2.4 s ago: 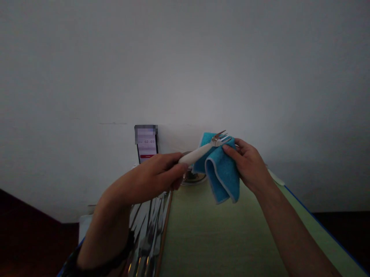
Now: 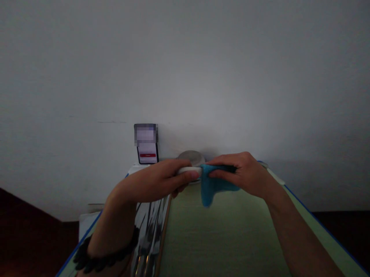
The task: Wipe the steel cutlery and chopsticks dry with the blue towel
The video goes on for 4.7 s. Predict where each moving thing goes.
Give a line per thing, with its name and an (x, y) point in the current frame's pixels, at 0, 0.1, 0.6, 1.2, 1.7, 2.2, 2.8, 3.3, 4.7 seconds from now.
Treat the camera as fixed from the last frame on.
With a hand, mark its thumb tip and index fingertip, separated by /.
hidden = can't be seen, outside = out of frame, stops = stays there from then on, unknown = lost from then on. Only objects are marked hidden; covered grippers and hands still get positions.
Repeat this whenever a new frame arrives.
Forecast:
steel fork with white handle: (196, 172) (196, 173) (202, 174) (209, 151) (208, 148) (210, 142) (215, 154) (214, 149) (206, 143)
blue towel: (217, 183) (219, 183) (221, 189) (239, 167) (216, 144) (225, 155) (234, 166) (231, 156) (228, 141)
left hand: (199, 174)/(192, 185) (201, 178)/(195, 185) (201, 176)/(197, 178) (208, 147)/(202, 158) (209, 148)/(211, 148) (206, 133)/(209, 140) (213, 152)/(212, 158) (212, 149)/(210, 156) (200, 144)/(201, 148)
right hand: (212, 175)/(204, 167) (212, 169)/(203, 166) (215, 186)/(203, 167) (225, 150)/(231, 157) (220, 140)/(209, 135) (212, 148)/(210, 149) (219, 155)/(223, 161) (226, 147)/(219, 149) (226, 136)/(220, 127)

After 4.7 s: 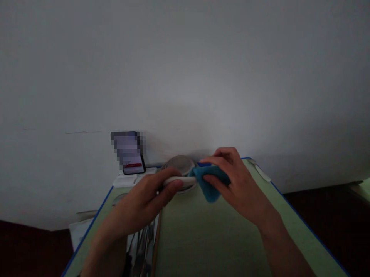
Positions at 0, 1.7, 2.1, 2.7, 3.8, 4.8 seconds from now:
steel fork with white handle: (188, 181) hidden hidden (175, 183) (191, 174) (175, 182)
blue towel: (212, 181) (207, 173) (202, 174) (224, 166) (204, 192) (225, 199)
left hand: (181, 187)/(183, 185) (179, 170)/(167, 187) (170, 166)/(161, 186) (172, 168)/(173, 183) (188, 175)/(191, 174) (152, 181)/(157, 186)
right hand: (210, 174)/(203, 162) (230, 148)/(222, 157) unknown

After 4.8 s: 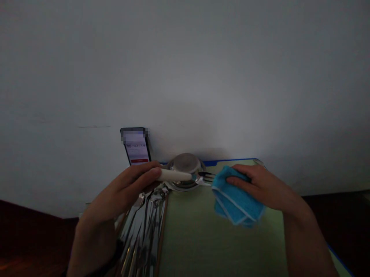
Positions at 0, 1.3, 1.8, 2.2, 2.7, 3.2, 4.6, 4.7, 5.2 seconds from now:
steel fork with white handle: (184, 176) (192, 184) (187, 178) (183, 174) (178, 169) (174, 154) (164, 150) (169, 155) (170, 171)
blue towel: (236, 197) (217, 198) (212, 197) (197, 163) (221, 162) (209, 186) (204, 180) (213, 175) (210, 183)
left hand: (162, 174)/(166, 180) (180, 184)/(184, 181) (201, 188)/(195, 196) (180, 171)/(180, 180) (179, 176)/(181, 179) (186, 152)/(187, 164) (183, 159)/(173, 169) (176, 160)/(175, 173) (192, 192)/(189, 204)
right hand: (226, 180)/(228, 185) (212, 190)/(206, 178) (209, 195)/(207, 179) (232, 155)/(225, 164) (233, 153)/(229, 144) (225, 177)/(216, 149) (214, 174)/(213, 172) (222, 167)/(222, 172) (214, 158)/(228, 139)

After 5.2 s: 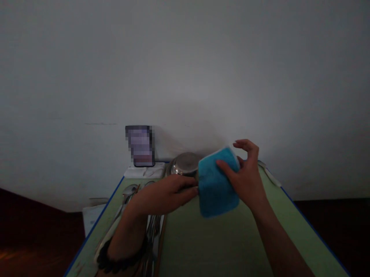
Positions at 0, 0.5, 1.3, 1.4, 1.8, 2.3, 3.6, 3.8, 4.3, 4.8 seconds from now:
steel fork with white handle: (181, 171) (182, 188) (180, 185) (180, 186) (179, 189) (182, 184) (184, 201) (188, 198) (183, 201) (184, 220)
blue towel: (218, 183) (205, 199) (212, 199) (213, 197) (207, 200) (202, 195) (204, 209) (216, 212) (207, 214) (215, 241)
left hand: (202, 191)/(198, 202) (188, 191)/(187, 202) (183, 188)/(186, 190) (183, 189)/(186, 192) (182, 192)/(184, 198) (185, 188)/(186, 188) (186, 207)/(188, 202) (190, 205)/(185, 198) (188, 205)/(178, 212) (187, 226)/(180, 232)
right hand: (222, 160)/(236, 142) (194, 190)/(194, 185) (202, 183)/(202, 185) (202, 183)/(202, 187) (195, 188)/(197, 193) (203, 172)/(202, 170) (197, 212)/(186, 189) (205, 200)/(203, 196) (202, 192)/(209, 199) (201, 212)/(202, 210)

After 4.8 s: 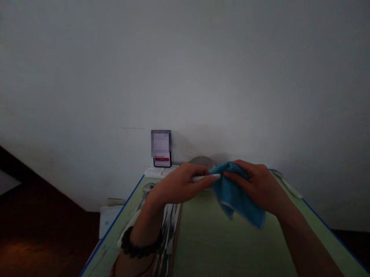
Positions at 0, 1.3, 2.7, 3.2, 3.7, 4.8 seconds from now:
steel fork with white handle: (213, 177) (213, 180) (214, 179) (218, 177) (217, 177) (224, 170)
blue towel: (236, 195) (231, 198) (236, 198) (239, 193) (235, 195) (244, 184)
left hand: (216, 177)/(209, 188) (216, 173)/(203, 186) (217, 184)/(209, 184) (221, 182)/(213, 181) (222, 182)/(214, 181) (227, 172)/(220, 169)
right hand: (225, 173)/(225, 176) (221, 181)/(226, 183) (224, 180)/(228, 183) (231, 177)/(236, 183) (230, 182)/(228, 184) (238, 167)/(236, 169)

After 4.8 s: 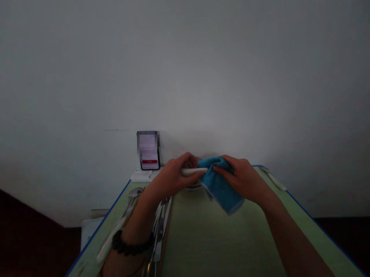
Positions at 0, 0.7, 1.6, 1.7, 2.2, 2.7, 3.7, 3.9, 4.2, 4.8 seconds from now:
steel fork with white handle: (201, 171) (201, 170) (199, 170) (197, 171) (200, 175) (193, 180) (192, 175) (191, 175) (189, 174) (188, 178)
blue towel: (221, 185) (224, 185) (218, 187) (216, 189) (224, 198) (217, 205) (219, 195) (218, 197) (217, 195) (218, 200)
left hand: (203, 173)/(197, 170) (204, 173)/(193, 183) (201, 173)/(190, 180) (199, 172)/(190, 178) (202, 178)/(192, 185) (196, 184)/(187, 188) (193, 179)/(185, 182) (193, 179)/(186, 181) (190, 179)/(185, 180) (188, 180)/(181, 185)
right hand: (215, 167)/(214, 169) (215, 165)/(218, 169) (212, 172)/(207, 169) (211, 171)/(208, 169) (210, 175)/(214, 176) (213, 188)/(202, 185) (208, 177)/(216, 182) (209, 178)/(214, 183) (213, 181)/(208, 183) (217, 191)/(208, 185)

